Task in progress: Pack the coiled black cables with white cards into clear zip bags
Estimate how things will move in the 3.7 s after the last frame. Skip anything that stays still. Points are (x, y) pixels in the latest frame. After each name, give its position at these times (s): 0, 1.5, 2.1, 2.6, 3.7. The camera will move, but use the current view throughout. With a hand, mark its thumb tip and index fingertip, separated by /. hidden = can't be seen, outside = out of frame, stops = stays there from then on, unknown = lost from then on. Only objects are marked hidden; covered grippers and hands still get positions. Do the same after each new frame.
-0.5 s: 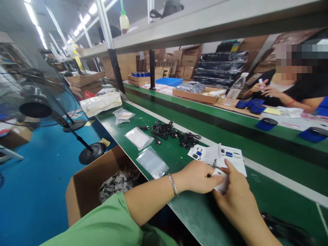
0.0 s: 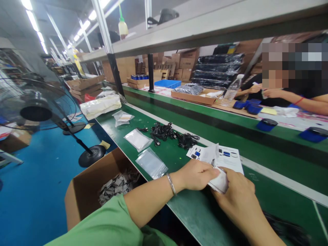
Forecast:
clear zip bag: (220, 183) (222, 183) (219, 190) (219, 190) (220, 186)
coiled black cable: hidden hidden (216, 176) (214, 181) (219, 183)
left hand: (220, 174)/(203, 179) (183, 141)/(181, 132) (220, 185)/(213, 173) (220, 194)/(209, 187) (220, 189)/(217, 191)
right hand: (215, 182)/(215, 168) (205, 178)/(210, 181) (203, 180)/(204, 180) (203, 184)/(201, 180) (207, 184)/(206, 171)

